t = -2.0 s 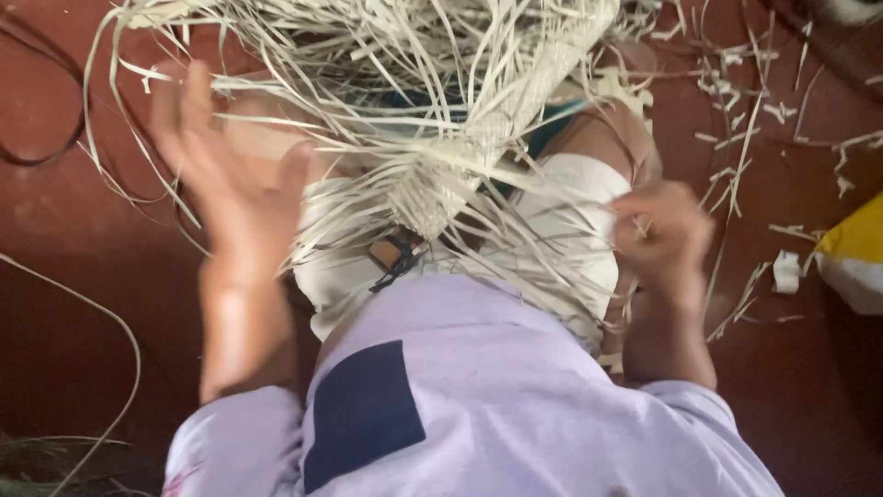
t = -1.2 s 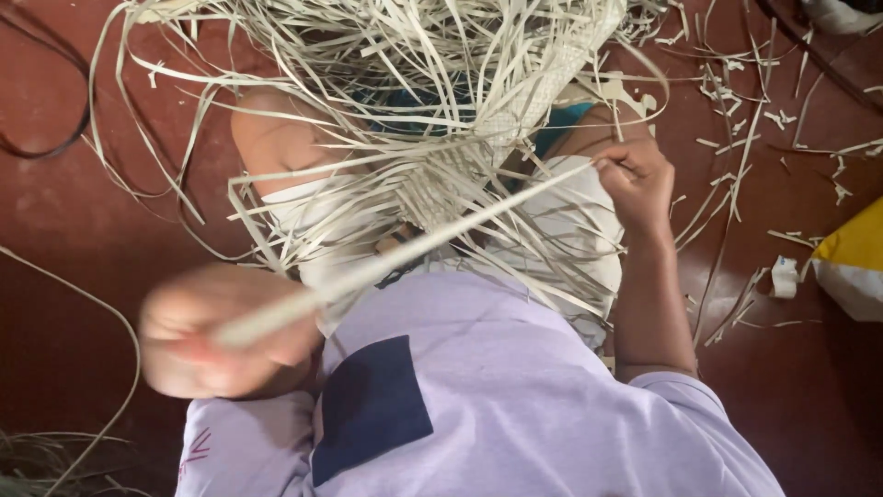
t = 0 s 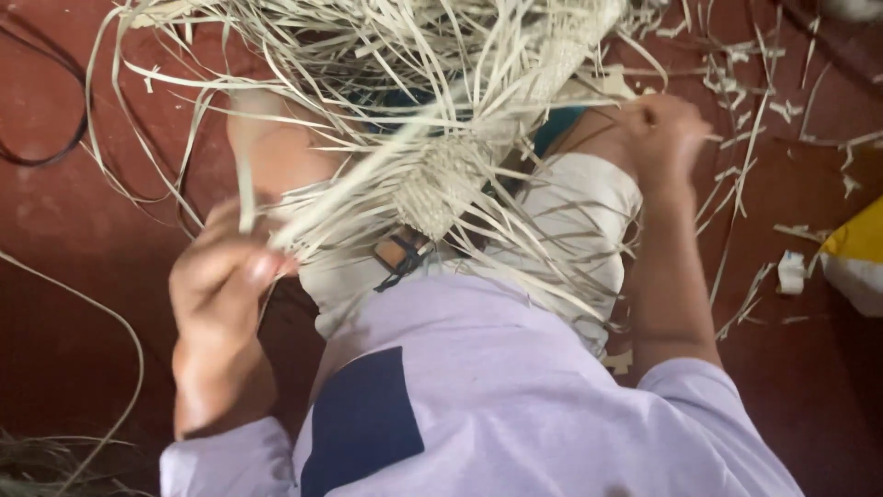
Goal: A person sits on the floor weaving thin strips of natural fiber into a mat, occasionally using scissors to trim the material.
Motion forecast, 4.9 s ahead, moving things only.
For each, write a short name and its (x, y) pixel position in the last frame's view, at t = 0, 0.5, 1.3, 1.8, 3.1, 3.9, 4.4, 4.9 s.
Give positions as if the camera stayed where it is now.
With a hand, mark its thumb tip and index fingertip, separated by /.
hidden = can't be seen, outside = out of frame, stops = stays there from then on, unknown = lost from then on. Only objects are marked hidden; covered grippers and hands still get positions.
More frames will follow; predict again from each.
long pale fiber strip: (352, 179) (391, 144) (484, 157) (472, 252) (488, 258) (505, 181) (497, 169) (479, 120)
left hand: (302, 248)/(310, 257) (386, 138)/(335, 102) (293, 201)/(292, 198) (452, 255)/(450, 254) (418, 295)/(408, 289) (251, 239)/(260, 224) (174, 226)/(178, 225) (425, 178)/(432, 169)
right hand: (616, 113)/(615, 110) (470, 146)/(463, 142) (694, 105)/(680, 114) (505, 245)/(500, 232) (553, 209)/(519, 235) (810, 67)/(779, 67) (769, 66)/(728, 67) (584, 173)/(563, 156)

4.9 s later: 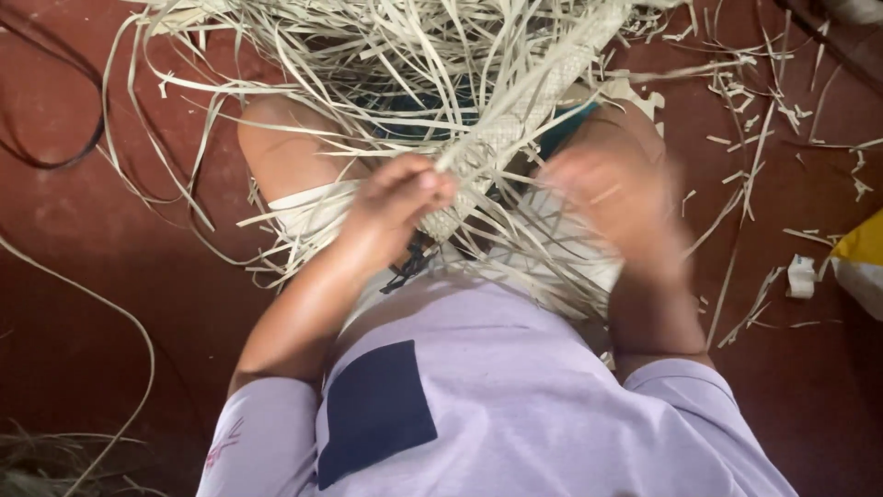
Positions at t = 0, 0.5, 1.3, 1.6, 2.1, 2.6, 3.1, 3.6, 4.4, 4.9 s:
long pale fiber strip: (483, 127) (476, 173) (497, 231) (496, 246) (492, 241) (566, 260) (624, 240) (709, 240) hidden hidden
left hand: (429, 184)/(436, 174) (454, 161)/(432, 145) (489, 239)/(494, 234) (491, 258)/(492, 261) (478, 258)/(490, 258) (512, 266)/(514, 212) (396, 176)/(403, 171) unknown
right hand: (587, 179)/(566, 163) (500, 188)/(497, 190) (501, 227)/(518, 242) (496, 254)/(516, 261) (494, 266)/(501, 231) (590, 288)/(559, 288) (625, 263)/(611, 270) (689, 274)/(701, 256) (501, 190)/(506, 197) (508, 166)/(496, 157)

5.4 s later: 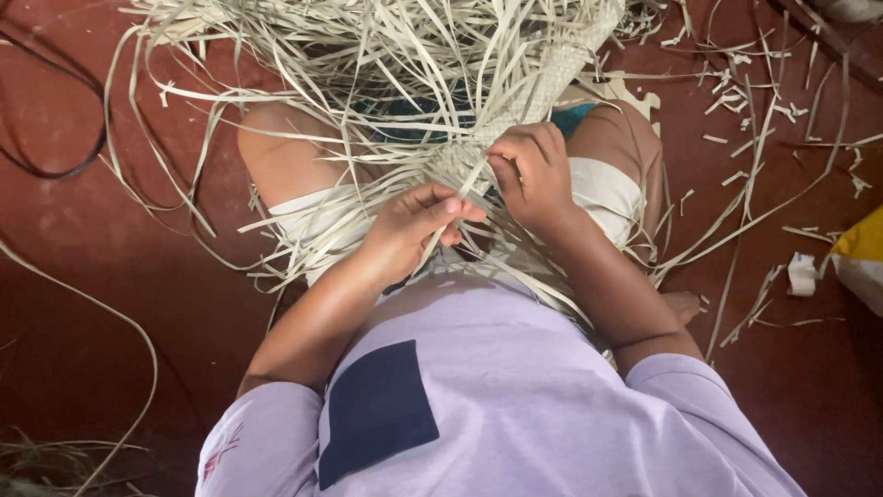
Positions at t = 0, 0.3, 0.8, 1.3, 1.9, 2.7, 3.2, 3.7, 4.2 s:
thin pale fiber strips: (466, 186) (454, 162) (463, 169) (469, 170) (480, 204) (475, 209) (476, 203) (476, 218) (473, 233)
left hand: (455, 203)/(460, 203) (446, 171)/(454, 159) (458, 179)/(461, 173) (451, 179)/(452, 189) (470, 217)/(460, 212) (461, 205)/(465, 202) (467, 209)/(467, 205) (465, 223)/(459, 239) (463, 235)/(453, 245)
right hand: (490, 158)/(491, 151) (466, 182)/(472, 187) (476, 179)/(465, 157) (481, 166)/(470, 155) (483, 202)/(477, 189) (481, 214)/(495, 166) (487, 202)/(499, 192) (474, 222)/(475, 218) (474, 236)/(476, 228)

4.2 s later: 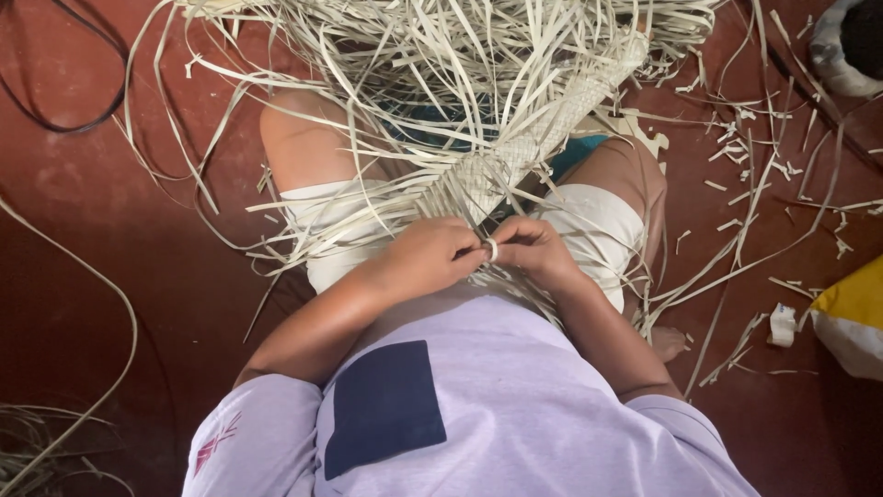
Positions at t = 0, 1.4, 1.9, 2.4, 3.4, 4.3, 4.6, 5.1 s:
thin pale fiber strips: (490, 250) (434, 158) (483, 149) (478, 151) (475, 145) hidden hidden hidden
left hand: (483, 250)/(470, 259) (342, 169)/(343, 161) (465, 158)/(458, 150) (460, 148)/(447, 153) (465, 148)/(460, 149) (469, 157)/(467, 157) (475, 154)/(471, 161) (474, 150)/(472, 156)
right hand: (489, 254)/(491, 246) (518, 155)/(517, 154) (506, 148)/(506, 145) (494, 158)/(497, 154) (486, 150)/(487, 145) (484, 174)/(488, 171) (482, 186)/(487, 181) (499, 159)/(505, 149)

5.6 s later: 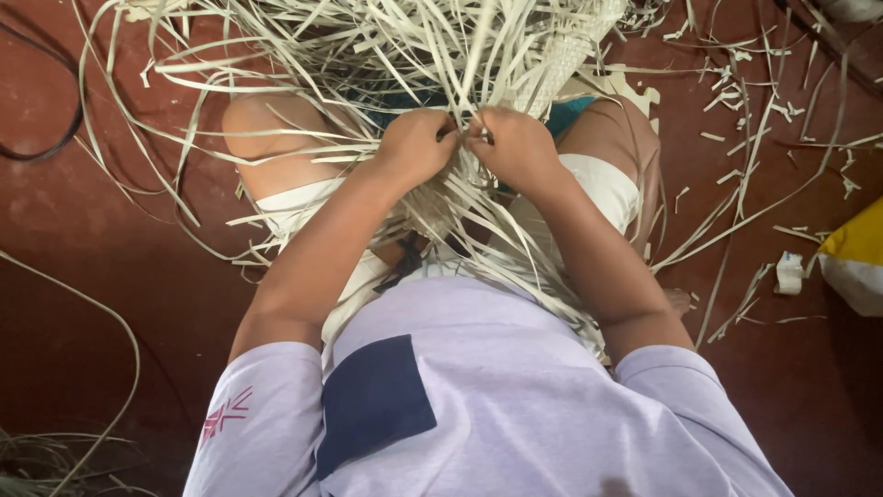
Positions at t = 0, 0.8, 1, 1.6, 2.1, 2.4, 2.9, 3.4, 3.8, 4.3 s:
partly woven fiber piece: (469, 155) (484, 141) (479, 149) (478, 142) (485, 140) (492, 127) (494, 121) (491, 132) (487, 140) (492, 122)
right hand: (468, 144)/(478, 140) (519, 62)/(508, 62) (481, 123)/(477, 122) (472, 117)/(483, 113) (498, 134)/(506, 127) (480, 160)/(488, 158) (475, 155)/(479, 164) (516, 73)/(510, 79) (479, 121)/(495, 127) (472, 162)/(478, 154)

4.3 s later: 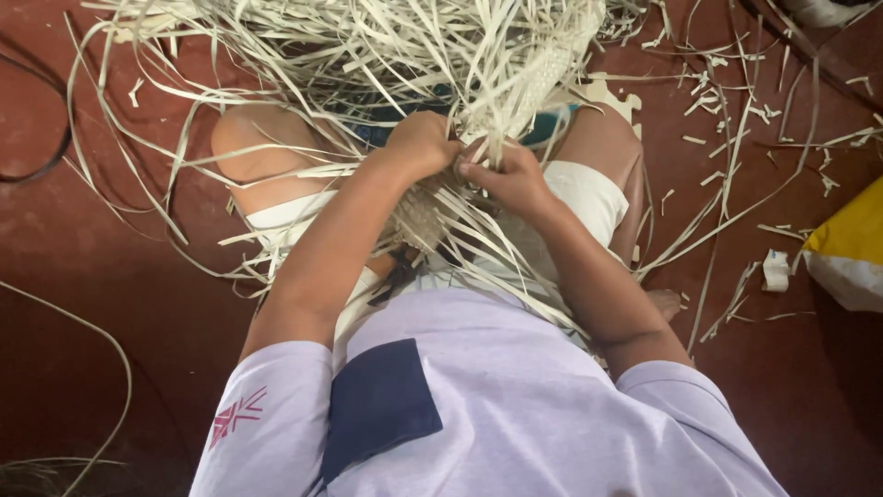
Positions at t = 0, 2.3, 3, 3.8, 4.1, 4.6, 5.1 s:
narrow pale fiber offcut: (762, 202) (762, 202) (762, 202) (762, 202) (762, 202) (757, 209) (808, 229)
curved pale fiber strip: hidden hidden hidden hidden hidden (216, 34) (350, 83)
right hand: (462, 168)/(467, 161) (593, 217)/(604, 196) (620, 185)/(613, 166) (642, 216)/(642, 199) (694, 220)/(704, 220) (699, 238)/(702, 233) (813, 191)/(818, 179)

